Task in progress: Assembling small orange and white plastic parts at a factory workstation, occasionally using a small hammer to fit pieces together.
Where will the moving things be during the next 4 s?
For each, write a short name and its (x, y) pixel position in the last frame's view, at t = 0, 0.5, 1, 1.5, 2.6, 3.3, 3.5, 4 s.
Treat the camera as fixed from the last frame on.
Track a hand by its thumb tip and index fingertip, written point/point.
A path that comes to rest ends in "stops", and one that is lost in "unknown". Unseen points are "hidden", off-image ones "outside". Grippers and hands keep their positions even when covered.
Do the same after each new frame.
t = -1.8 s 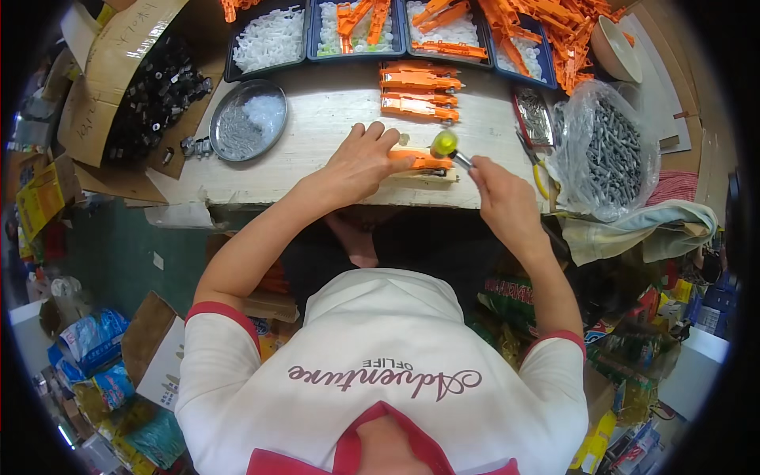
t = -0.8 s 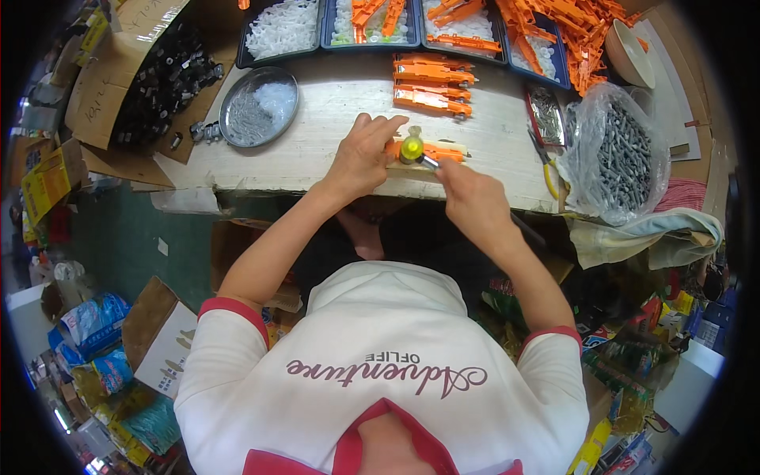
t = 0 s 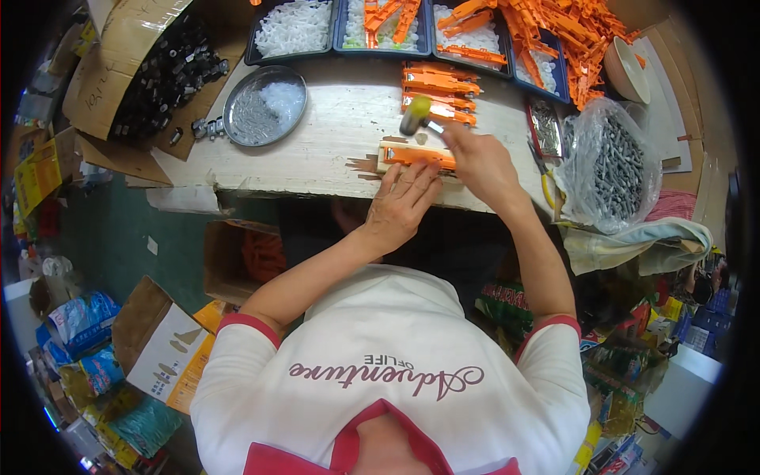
small hammer with yellow head and black grip: (468, 150) (461, 166) (527, 181) (527, 188) stops
assembled orange plastic unit: (422, 157) (420, 157) (447, 138) (440, 114) stops
orange plastic half shell: (473, 53) (473, 53) (473, 53) (465, 51) (498, 91) (432, 161) (421, 160) (412, 159)
small grey metal clip: hidden hidden hidden hidden hidden hidden (236, 147) (323, 158)
left hand: (420, 200)/(435, 180) (422, 199)/(435, 182) (417, 144)/(437, 136) (419, 104)/(424, 102) (231, 139)/(224, 129) (216, 147)/(215, 138) (237, 133)/(240, 129) (322, 148)/(326, 147)
right hand: (446, 136)/(452, 141) (433, 151)/(437, 148) (524, 173)/(525, 163) (488, 65)/(485, 56) (486, 64)/(494, 64) (409, 177)/(395, 152) (418, 156)/(411, 141) (413, 162)/(411, 158)

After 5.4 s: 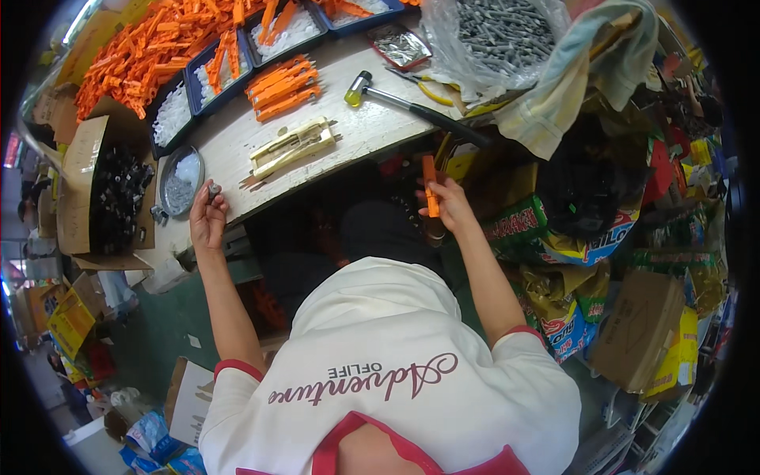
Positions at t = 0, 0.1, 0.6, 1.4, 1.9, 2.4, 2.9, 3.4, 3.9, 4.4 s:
orange plastic half shell: (218, 57) (218, 57) (218, 57) (218, 57) (222, 60) (220, 78) (290, 144) (277, 149) stops
small grey metal clip: (214, 189) (217, 192) (219, 195) (240, 214) (248, 214) (254, 209) (262, 179) (284, 162) (295, 166) (303, 177)
left hand: (203, 192)/(210, 180) (204, 195)/(211, 183) (207, 197)/(212, 185) (214, 208)/(219, 199) (214, 207)/(220, 197) (215, 204)/(223, 196) (226, 182)/(234, 172) (259, 157)/(260, 156) (269, 158)/(266, 155) (277, 169)/(274, 171)
right hand: (431, 181)/(428, 171) (414, 179)/(414, 172) (423, 196)/(426, 196) (283, 60)/(283, 55) (239, 64)/(230, 63) (247, 79)/(239, 72) (306, 170)/(280, 151) (296, 146)/(288, 132) (297, 153)/(289, 139) (407, 14)/(401, 9)

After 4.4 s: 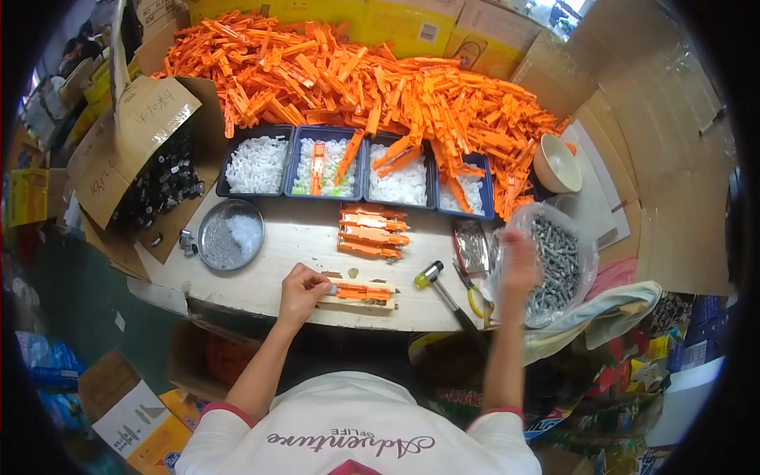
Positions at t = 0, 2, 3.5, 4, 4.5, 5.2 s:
small white plastic gear: hidden hidden (349, 293) (342, 287) (358, 283) (352, 278)
left hand: (330, 285)/(326, 285) (318, 166)/(318, 163) (348, 299)/(351, 278) (344, 295)/(347, 277) (348, 287)/(351, 274) (345, 282)/(348, 272)
right hand: (509, 248)/(507, 238) (481, 242)/(480, 237) (356, 283)/(354, 277) (358, 285)/(354, 278) (363, 283)/(364, 280) (358, 282)/(354, 277)

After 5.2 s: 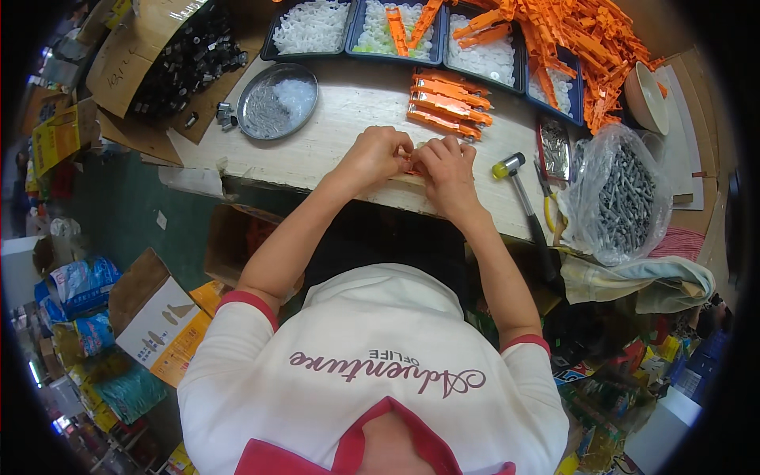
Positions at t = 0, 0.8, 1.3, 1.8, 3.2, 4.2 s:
small white plastic gear: hidden hidden hidden hidden (446, 120) (435, 181)
left hand: (406, 163)/(410, 152) (403, 167)/(409, 157) (401, 167)/(403, 161) (407, 163)/(401, 153) (442, 125)/(449, 114) (430, 182)/(434, 183)
right hand: (421, 165)/(418, 159) (422, 163)/(418, 158) (421, 165)/(419, 160) (465, 157)/(461, 151) (558, 156)/(555, 152) (454, 189)/(442, 181)

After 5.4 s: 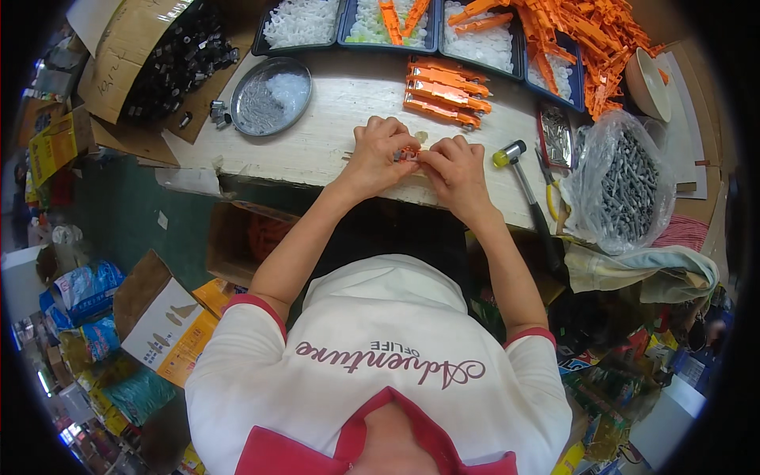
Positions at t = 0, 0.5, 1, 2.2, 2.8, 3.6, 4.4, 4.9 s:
small white plastic gear: hidden hidden hidden (542, 94) (476, 152) (442, 141) (420, 154) hidden
left hand: (414, 167)/(416, 151) (416, 158)/(418, 148) (533, 79)/(532, 77) (539, 94)/(542, 93) (469, 146)/(483, 149) (432, 136)/(446, 138) (414, 164)/(415, 161) (414, 165)/(415, 161)
right hand: (427, 167)/(423, 156) (475, 150)/(469, 137) (551, 143)/(555, 141) (551, 135)/(550, 132) (492, 141)/(490, 142) (449, 154)/(450, 145) (437, 164)/(432, 158) (435, 168)/(426, 158)

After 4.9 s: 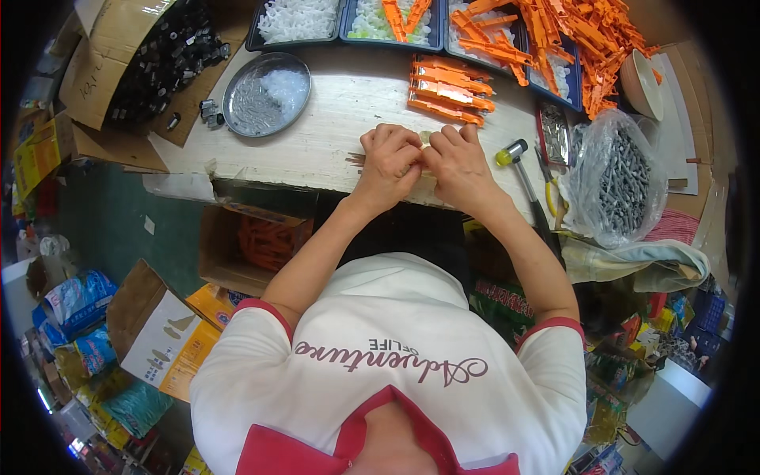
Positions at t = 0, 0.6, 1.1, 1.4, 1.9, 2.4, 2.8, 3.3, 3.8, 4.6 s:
small white plastic piece: hidden hidden hidden hidden hidden hidden (280, 31) (278, 62) (277, 99) (402, 149)
grey plastic rod: hidden hidden hidden hidden hidden hidden hidden hidden (601, 176) (442, 153)
left hand: (418, 166)/(420, 162) (421, 163)/(419, 160) (425, 162)/(422, 159) (422, 167)/(421, 164) (315, 27)/(311, 22) (302, 8)/(302, 6) (279, 26)/(285, 23) (277, 99)/(277, 95) (276, 98)/(283, 93) (392, 138)/(405, 139)
right hand: (439, 169)/(430, 160) (461, 158)/(458, 155) (626, 187)/(627, 183) (608, 196)/(614, 191) (597, 187)/(603, 176) (601, 190)/(605, 186) (600, 182)/(604, 174) (613, 181)/(620, 177) (592, 176)/(598, 166) (448, 164)/(458, 150)

